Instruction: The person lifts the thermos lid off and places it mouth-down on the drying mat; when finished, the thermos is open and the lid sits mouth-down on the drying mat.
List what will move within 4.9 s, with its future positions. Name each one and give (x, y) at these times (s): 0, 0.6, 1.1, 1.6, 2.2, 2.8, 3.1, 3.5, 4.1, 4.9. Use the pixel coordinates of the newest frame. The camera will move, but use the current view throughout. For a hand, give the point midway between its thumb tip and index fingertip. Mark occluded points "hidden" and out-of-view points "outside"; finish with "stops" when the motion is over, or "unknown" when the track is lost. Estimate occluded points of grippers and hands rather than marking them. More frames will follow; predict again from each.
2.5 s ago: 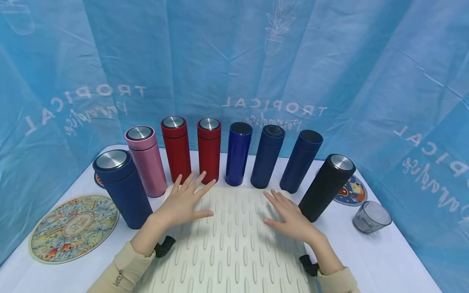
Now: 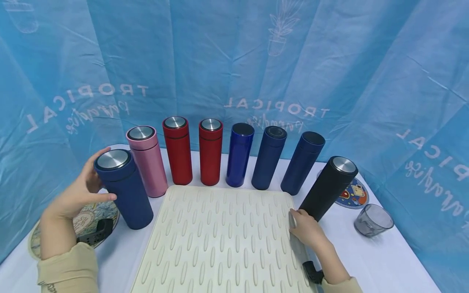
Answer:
matte navy thermos body: (128, 198) (129, 198) (128, 198) (138, 186) (164, 174) (183, 176) (190, 177) (196, 181) (198, 189) (200, 192)
navy thermos lid with steel top: (114, 164) (114, 164) (114, 165) (123, 156) (161, 139) (201, 153) (220, 162) (237, 174) (248, 188) (250, 194)
left hand: (109, 171) (126, 184) (126, 184) (138, 174) (168, 164) (190, 170) (199, 173) (211, 180) (219, 189) (220, 193)

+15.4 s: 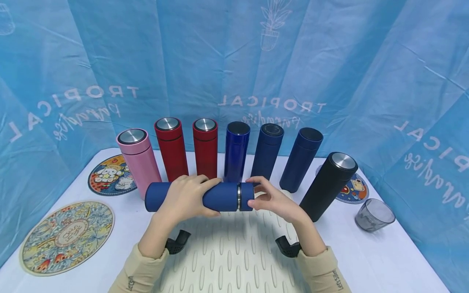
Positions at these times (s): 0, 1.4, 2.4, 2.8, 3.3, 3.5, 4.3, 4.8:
matte navy thermos body: (192, 197) (192, 197) (193, 193) (181, 191) (148, 194) (139, 196) (126, 203) (126, 203)
navy thermos lid with steel top: (248, 196) (248, 196) (258, 190) (257, 191) (256, 192) stops
left hand: (216, 197) (215, 196) (213, 192) (195, 188) (151, 181) (137, 181) (116, 185) (116, 187)
right hand: (243, 190) (243, 191) (253, 191) (252, 191) (251, 192) (250, 192) (250, 192) (247, 191)

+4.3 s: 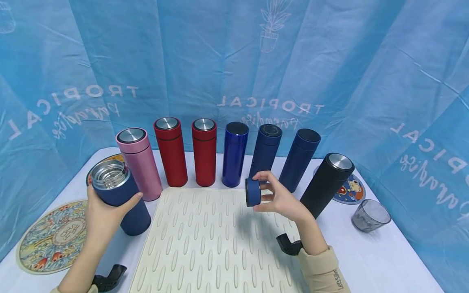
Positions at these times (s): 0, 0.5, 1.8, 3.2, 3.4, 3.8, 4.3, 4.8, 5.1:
navy thermos lid with steel top: (254, 192) (251, 191) (178, 196) (176, 202) stops
right hand: (248, 192) (245, 190) (171, 195) (169, 199) (171, 195) (186, 189) (220, 182) (246, 179) (256, 181)

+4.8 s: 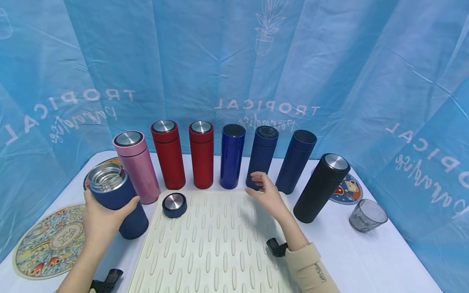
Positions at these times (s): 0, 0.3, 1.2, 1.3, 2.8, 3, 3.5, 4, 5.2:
pink thermos: (138, 168) (138, 168) (138, 168) (138, 168) (138, 168) (138, 168) (138, 168) (138, 165) (158, 158)
left hand: (112, 190) (112, 190) (111, 189) (110, 187) (165, 151) (161, 151) (144, 156) (133, 159) (154, 154)
right hand: (243, 181) (254, 182) (263, 189) (263, 189) stops

